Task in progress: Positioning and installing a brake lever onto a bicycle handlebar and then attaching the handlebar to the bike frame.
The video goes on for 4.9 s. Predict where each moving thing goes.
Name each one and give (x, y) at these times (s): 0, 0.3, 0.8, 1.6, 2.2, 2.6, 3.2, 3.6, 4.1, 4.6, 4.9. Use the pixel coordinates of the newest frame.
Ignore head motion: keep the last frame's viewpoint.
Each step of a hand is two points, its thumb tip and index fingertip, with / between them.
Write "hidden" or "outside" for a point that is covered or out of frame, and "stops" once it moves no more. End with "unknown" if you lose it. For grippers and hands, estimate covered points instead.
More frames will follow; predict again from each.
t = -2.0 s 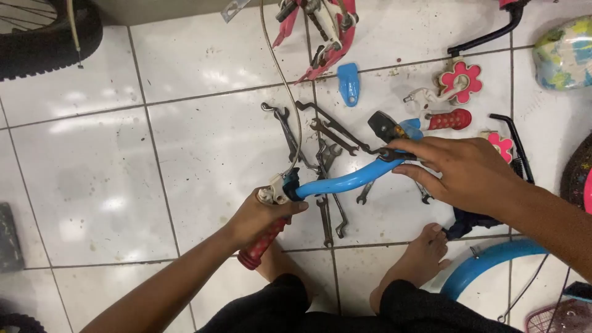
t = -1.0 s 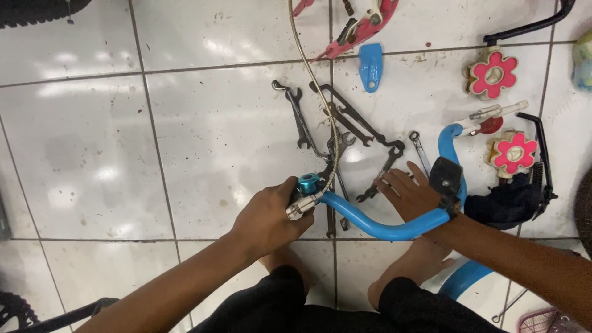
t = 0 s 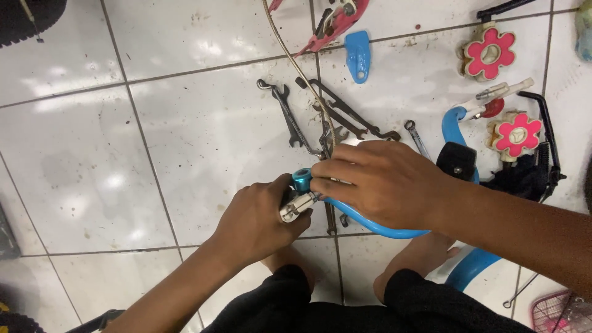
blue handlebar with red grips: (407, 233) (413, 229) (413, 224) (416, 224) (414, 223) (416, 224) (414, 221) (410, 225) (406, 225) (406, 234) (411, 227)
beige brake cable: (291, 59) (288, 61) (285, 62) (281, 65) (301, 66) (291, 71) (302, 70) (283, 71) (278, 73) (277, 72) (259, 75)
left hand: (301, 219)/(294, 202) (303, 221)/(294, 201) (313, 231)/(294, 209) (305, 222)/(292, 211) (298, 220)/(289, 201) (302, 219)/(291, 204) (301, 214)/(290, 204) (304, 215)/(292, 207) (302, 215)/(293, 211) (300, 220)/(292, 200) (310, 225)/(292, 222)
right hand: (336, 191)/(317, 184) (335, 188)/(316, 177) (319, 194)/(311, 185) (319, 200)/(315, 187) (331, 190)/(324, 186) (323, 196)/(317, 188) (318, 196)/(313, 189) (313, 195)/(318, 189) (308, 192)/(312, 183) (315, 197)/(315, 190) (321, 193)/(308, 188)

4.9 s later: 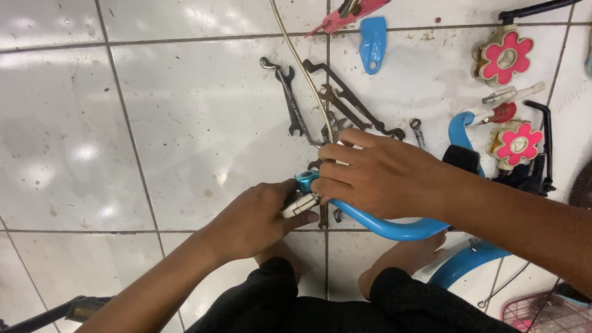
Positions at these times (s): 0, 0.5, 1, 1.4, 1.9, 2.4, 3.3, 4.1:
blue handlebar with red grips: (422, 228) (410, 220) (393, 212) (387, 202) (389, 205) (390, 205) (394, 206) (386, 207)
beige brake cable: (293, 52) (292, 57) (298, 58) (287, 58) (292, 62) (299, 62) (297, 66) (295, 69)
left hand: (316, 220)/(296, 215) (294, 210)/(282, 166) (296, 188)/(295, 176) (293, 175)/(287, 171) (299, 174)/(289, 176) (292, 181)/(285, 166) (290, 182)/(286, 155) (291, 180)/(286, 169)
right hand: (332, 187)/(319, 182) (316, 185)/(310, 176) (311, 174)/(305, 168) (302, 160)/(299, 156) (303, 161)/(310, 156) (306, 164)/(302, 158) (306, 174)/(303, 159) (305, 171)/(309, 159)

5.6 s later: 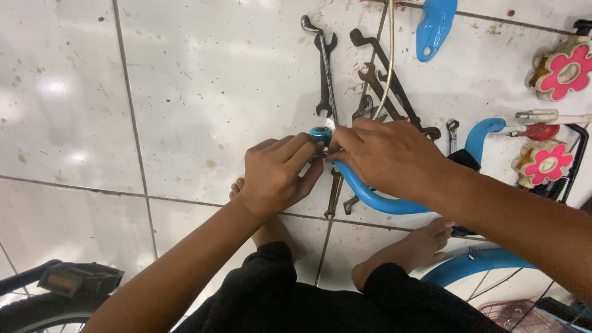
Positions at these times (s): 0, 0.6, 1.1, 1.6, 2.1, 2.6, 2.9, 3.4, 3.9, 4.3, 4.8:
blue handlebar with red grips: (409, 207) (409, 210) (421, 203) (422, 195) (425, 198) (428, 200) (425, 206) (424, 196) (424, 202) stops
beige brake cable: (391, 46) (390, 47) (378, 42) (365, 42) (367, 42) (363, 37) (358, 31) stops
left hand: (320, 154)/(319, 149) (322, 156)/(319, 149) (316, 151)/(317, 140) (319, 138)/(319, 130) (314, 149)/(310, 136) (317, 136)/(316, 139) (317, 157)/(312, 155) (314, 152)/(307, 133) (316, 154)/(310, 145) (321, 159)/(318, 148) (320, 157)/(315, 148)
right hand: (337, 151)/(349, 146) (332, 151)/(342, 147) (340, 142)/(340, 133) (335, 136)/(343, 130) (332, 137)/(343, 131) (330, 142)/(340, 135) (330, 146)/(338, 138) (327, 136)/(340, 130) (328, 142)/(342, 138) (330, 149)/(340, 140) (334, 148)/(342, 139)

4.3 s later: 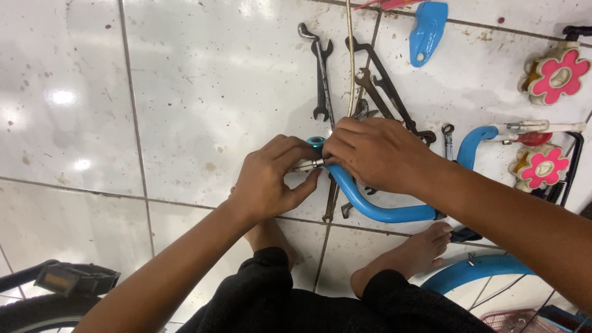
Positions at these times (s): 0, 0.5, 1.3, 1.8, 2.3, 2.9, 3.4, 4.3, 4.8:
blue handlebar with red grips: (416, 214) (416, 213) (416, 217) (416, 214) (418, 211) (419, 212) (411, 215) (411, 218) (405, 223)
beige brake cable: (352, 48) (353, 46) (340, 47) (341, 45) (354, 45) (352, 41) (354, 31) (332, 33) (344, 32)
left hand: (318, 169)/(315, 159) (317, 167)/(312, 158) (316, 176)/(313, 165) (316, 171)/(313, 164) (316, 167)/(313, 160) (315, 167)/(314, 161) (318, 167)/(316, 163) (310, 174)/(311, 161) (291, 178)/(293, 169)
right hand: (327, 160)/(337, 150) (331, 158)/(339, 150) (331, 168)/(332, 158) (324, 162)/(335, 163) (329, 160)/(333, 156) (325, 158)/(330, 160) (332, 163)/(338, 160) (322, 160)/(327, 153) (325, 171)/(328, 163)

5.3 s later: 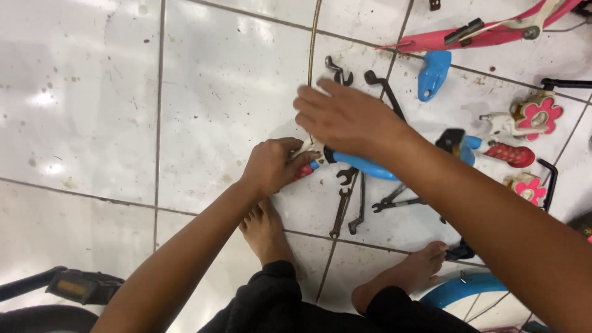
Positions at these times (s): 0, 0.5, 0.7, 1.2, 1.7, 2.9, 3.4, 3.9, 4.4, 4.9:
blue handlebar with red grips: (384, 172) (436, 169) (435, 168) (421, 161) (429, 177) (429, 177) (429, 177) (429, 177) (429, 177) (414, 166)
beige brake cable: (314, 37) (311, 36) (304, 38) (289, 33) outside hidden outside outside outside outside
left hand: (311, 156)/(303, 153) (312, 147)/(313, 141) (312, 141)/(308, 132) (308, 149)/(304, 147) (366, 183)/(354, 186) (585, 265)/(564, 242) (461, 169)/(456, 159) (418, 151)/(416, 146) (411, 155)/(407, 150) (460, 136)/(461, 131)
right hand: (307, 116)/(312, 117) (310, 124)/(303, 100) (326, 154)/(338, 131) (346, 150)/(358, 158) (401, 210)/(383, 178) (537, 202)/(513, 182) (533, 171)/(517, 152) (443, 178)/(447, 152) (467, 171)/(472, 153) (487, 141)/(503, 119)

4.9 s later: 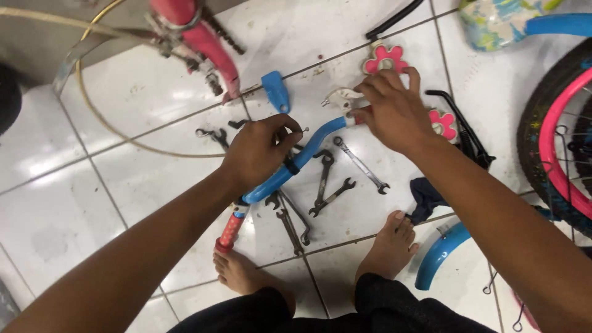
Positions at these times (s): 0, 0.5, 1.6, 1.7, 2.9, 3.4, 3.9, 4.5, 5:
blue handlebar with red grips: (285, 172) (296, 176) (295, 179) (289, 179) (285, 267) stops
beige brake cable: (104, 123) (118, 119) (126, 112) (127, 124) (135, 122) (147, 122) (141, 124) (135, 128) (135, 127)
left hand: (291, 136)/(296, 130) (324, 105)/(326, 102) (331, 100)/(331, 98) (333, 100)/(333, 99) (323, 173)/(324, 171) (326, 174)/(329, 167) (336, 179)/(337, 170) (333, 177)/(330, 169) (341, 178)/(339, 168)
right hand: (356, 113)/(357, 89) (352, 122)/(356, 97) (344, 106)/(348, 106) (343, 110)/(348, 106) (377, 167)/(373, 154) (379, 162)/(371, 148) (377, 166)/(375, 155) stops

